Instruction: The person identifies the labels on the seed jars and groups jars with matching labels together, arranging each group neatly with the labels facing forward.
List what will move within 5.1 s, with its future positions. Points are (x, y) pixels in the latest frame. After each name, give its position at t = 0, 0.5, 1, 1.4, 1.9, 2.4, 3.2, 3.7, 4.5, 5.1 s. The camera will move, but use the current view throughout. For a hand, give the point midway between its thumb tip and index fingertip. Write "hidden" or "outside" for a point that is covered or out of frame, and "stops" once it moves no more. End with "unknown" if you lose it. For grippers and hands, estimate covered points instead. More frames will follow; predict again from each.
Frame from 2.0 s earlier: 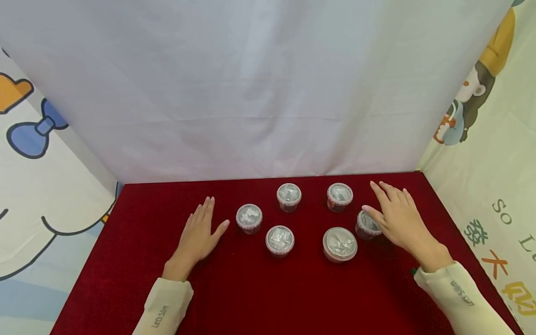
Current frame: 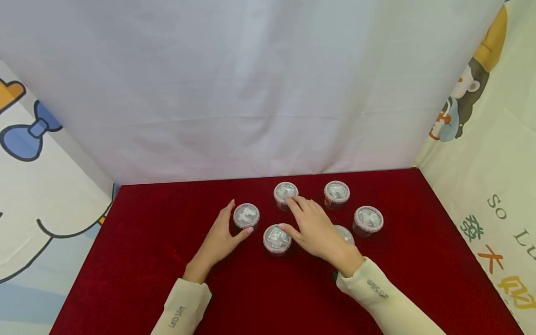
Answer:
right hand: (279, 209) (267, 210) (260, 210) (256, 211) (252, 214) (248, 213) (249, 208) stops

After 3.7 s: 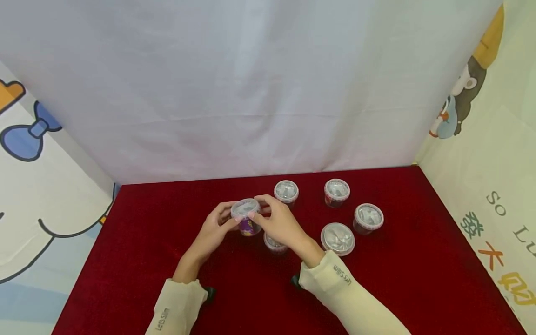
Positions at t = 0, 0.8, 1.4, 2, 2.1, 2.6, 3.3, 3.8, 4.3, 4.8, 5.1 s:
purple-label seed jar: (246, 217) (247, 219) (249, 219) (252, 219) (253, 220) (255, 220) stops
left hand: (238, 208) (239, 209) (239, 207) (243, 206) (243, 207) (245, 207) (250, 208) stops

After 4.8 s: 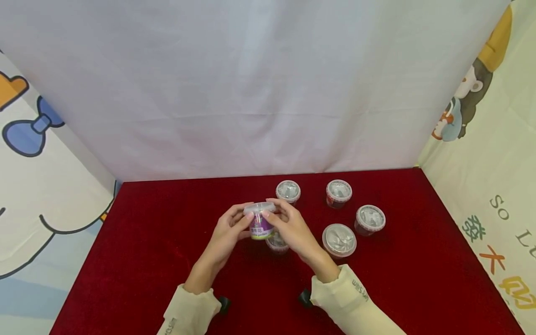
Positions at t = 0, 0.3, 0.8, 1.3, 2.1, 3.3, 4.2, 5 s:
purple-label seed jar: (260, 221) (260, 219) (259, 220) (256, 221) (217, 218) (189, 209) stops
left hand: (251, 207) (251, 208) (248, 207) (248, 207) (210, 206) (186, 204) stops
right hand: (261, 204) (262, 204) (263, 203) (260, 206) (222, 206) (196, 202) stops

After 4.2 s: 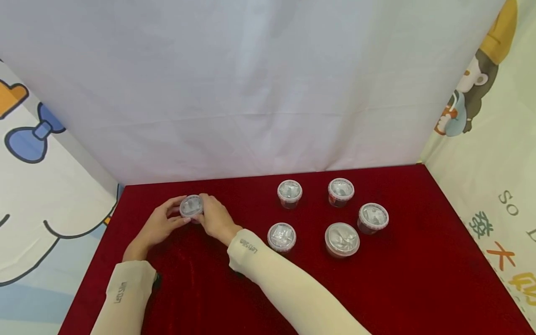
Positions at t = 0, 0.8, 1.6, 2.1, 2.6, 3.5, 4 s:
left hand: (190, 205) (191, 205) (207, 198) (228, 204) (251, 220) (270, 232) (273, 234)
right hand: (198, 204) (200, 202) (207, 196) (234, 195) (255, 203) (277, 222) (280, 229)

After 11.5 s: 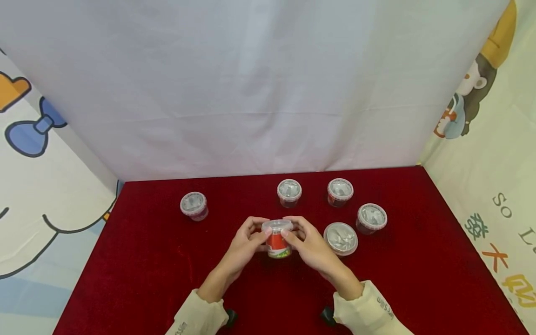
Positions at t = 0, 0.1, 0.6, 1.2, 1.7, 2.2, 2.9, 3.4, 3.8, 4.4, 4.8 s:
red-label seed jar: (278, 238) (279, 238) (278, 238) (280, 239) (277, 239) (279, 239) (279, 240) (274, 243) (260, 243) (235, 244) (220, 248)
left hand: (266, 222) (265, 221) (266, 222) (268, 223) (268, 224) (267, 223) (269, 224) (265, 227) (252, 228) (229, 231) (216, 237)
right hand: (278, 222) (278, 221) (280, 220) (280, 223) (280, 222) (280, 223) (280, 223) (276, 225) (262, 226) (238, 230) (221, 236)

